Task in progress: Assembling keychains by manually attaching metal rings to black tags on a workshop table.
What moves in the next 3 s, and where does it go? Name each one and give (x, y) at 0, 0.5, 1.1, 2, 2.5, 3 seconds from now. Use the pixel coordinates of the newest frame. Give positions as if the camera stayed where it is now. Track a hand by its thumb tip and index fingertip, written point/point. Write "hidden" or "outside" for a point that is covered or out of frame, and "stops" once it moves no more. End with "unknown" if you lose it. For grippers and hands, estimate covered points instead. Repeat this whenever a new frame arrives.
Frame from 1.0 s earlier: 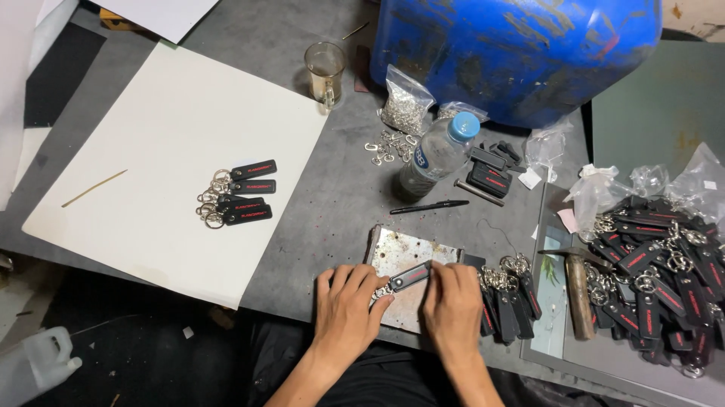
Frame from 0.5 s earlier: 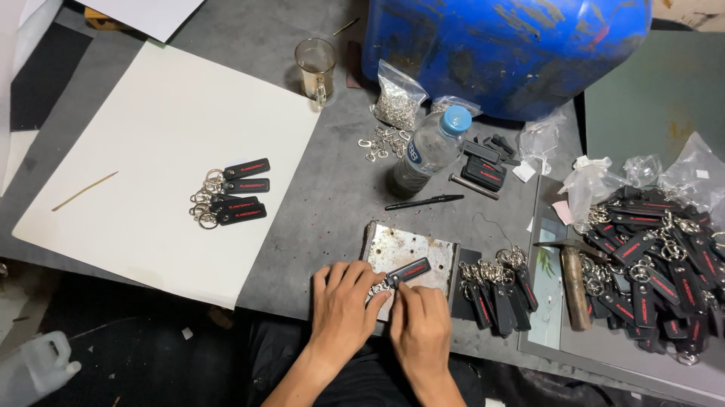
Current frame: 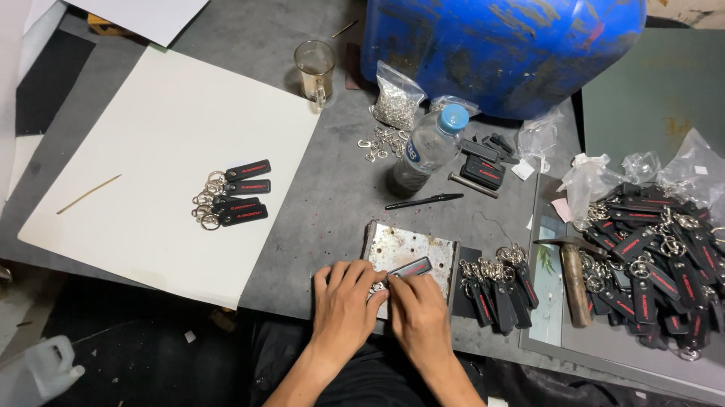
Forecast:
right hand: (398, 285)/(397, 274) (412, 270)/(412, 261) (418, 265)/(417, 255) (395, 294)/(394, 285) (443, 273)/(442, 266) (458, 282)/(457, 273)

